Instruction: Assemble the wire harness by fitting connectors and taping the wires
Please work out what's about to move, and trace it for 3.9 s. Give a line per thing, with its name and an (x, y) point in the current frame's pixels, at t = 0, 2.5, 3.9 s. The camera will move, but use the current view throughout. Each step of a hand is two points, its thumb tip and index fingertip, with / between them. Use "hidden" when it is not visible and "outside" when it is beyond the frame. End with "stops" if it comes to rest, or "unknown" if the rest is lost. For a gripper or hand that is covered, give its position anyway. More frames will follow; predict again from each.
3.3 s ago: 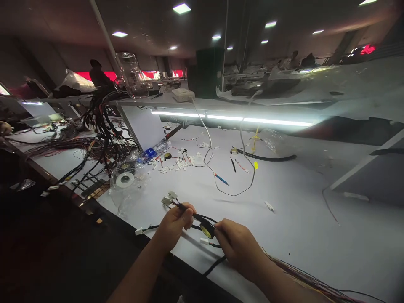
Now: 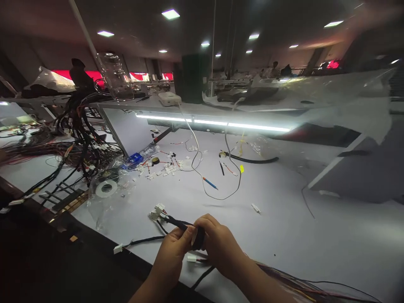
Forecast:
wire harness with white connectors: (205, 238) (219, 237) (228, 242)
small, nearly used-up tape roll: (198, 238) (224, 226) hidden
left hand: (194, 227)/(201, 231) (204, 214)/(208, 218) (231, 229)/(234, 238)
right hand: (203, 233)/(195, 229) (221, 226)/(221, 223) unknown

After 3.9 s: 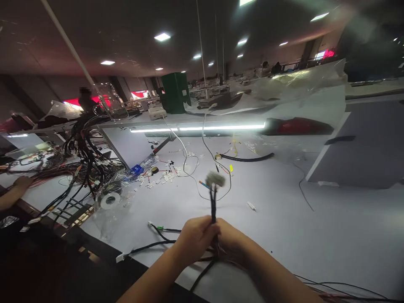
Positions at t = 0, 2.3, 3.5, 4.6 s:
wire harness with white connectors: (215, 240) (214, 243) (229, 250) (227, 257)
left hand: (216, 227)/(221, 236) (215, 225)/(217, 228) (226, 246)/(227, 254) (222, 253)/(217, 248)

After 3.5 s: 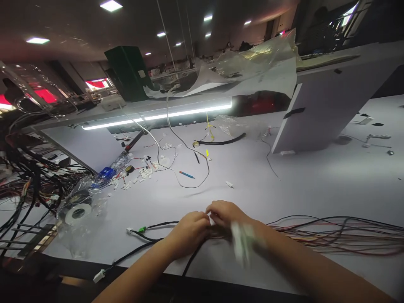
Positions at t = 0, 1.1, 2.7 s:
wire harness with white connectors: (211, 231) (211, 236) (254, 249)
left hand: (208, 228)/(210, 234) (206, 235)/(201, 232) (200, 250)/(199, 250)
right hand: (214, 215)/(207, 216) (219, 239)/(208, 234) (327, 239)/(316, 239)

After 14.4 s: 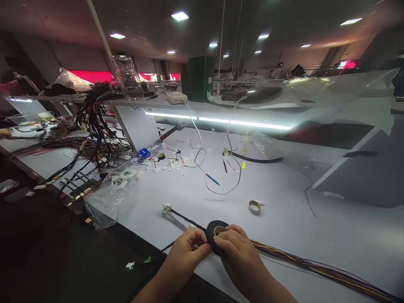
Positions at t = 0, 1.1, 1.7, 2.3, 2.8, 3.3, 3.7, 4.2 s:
wire harness with white connectors: (262, 247) (262, 247) (262, 247) (252, 239) (284, 266) (263, 253) (265, 250) (274, 253)
large black tape roll: (219, 237) (209, 248) (270, 233) (307, 225) (312, 224) (312, 224) (310, 224) (243, 263)
left hand: (212, 247)/(207, 246) (188, 275)/(178, 295) (116, 237)/(115, 233) (232, 248)/(238, 233) (236, 246)/(232, 250) (235, 239)/(236, 253) (230, 239)/(233, 244) (228, 244)/(240, 229)
right hand: (230, 250)/(214, 245) (199, 269)/(199, 285) unknown

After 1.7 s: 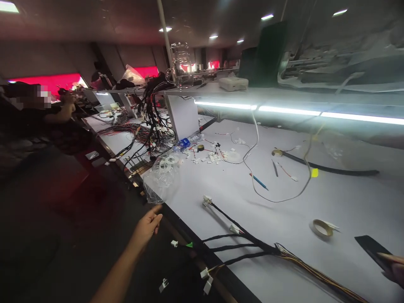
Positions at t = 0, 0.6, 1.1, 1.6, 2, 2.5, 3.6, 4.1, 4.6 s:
wire harness with white connectors: (287, 256) (314, 266) outside (325, 290) (331, 290) outside outside (346, 299) outside
large black tape roll: (363, 275) outside outside outside outside (320, 299) (308, 264) (298, 278) (296, 268)
left hand: (164, 212)/(161, 208) (288, 266)/(298, 252) (296, 267)/(288, 269) (296, 259)/(293, 274) (286, 256)/(286, 261) (285, 261)/(306, 250) (300, 292)/(298, 291) (298, 275)/(302, 264) (307, 288)/(318, 293)

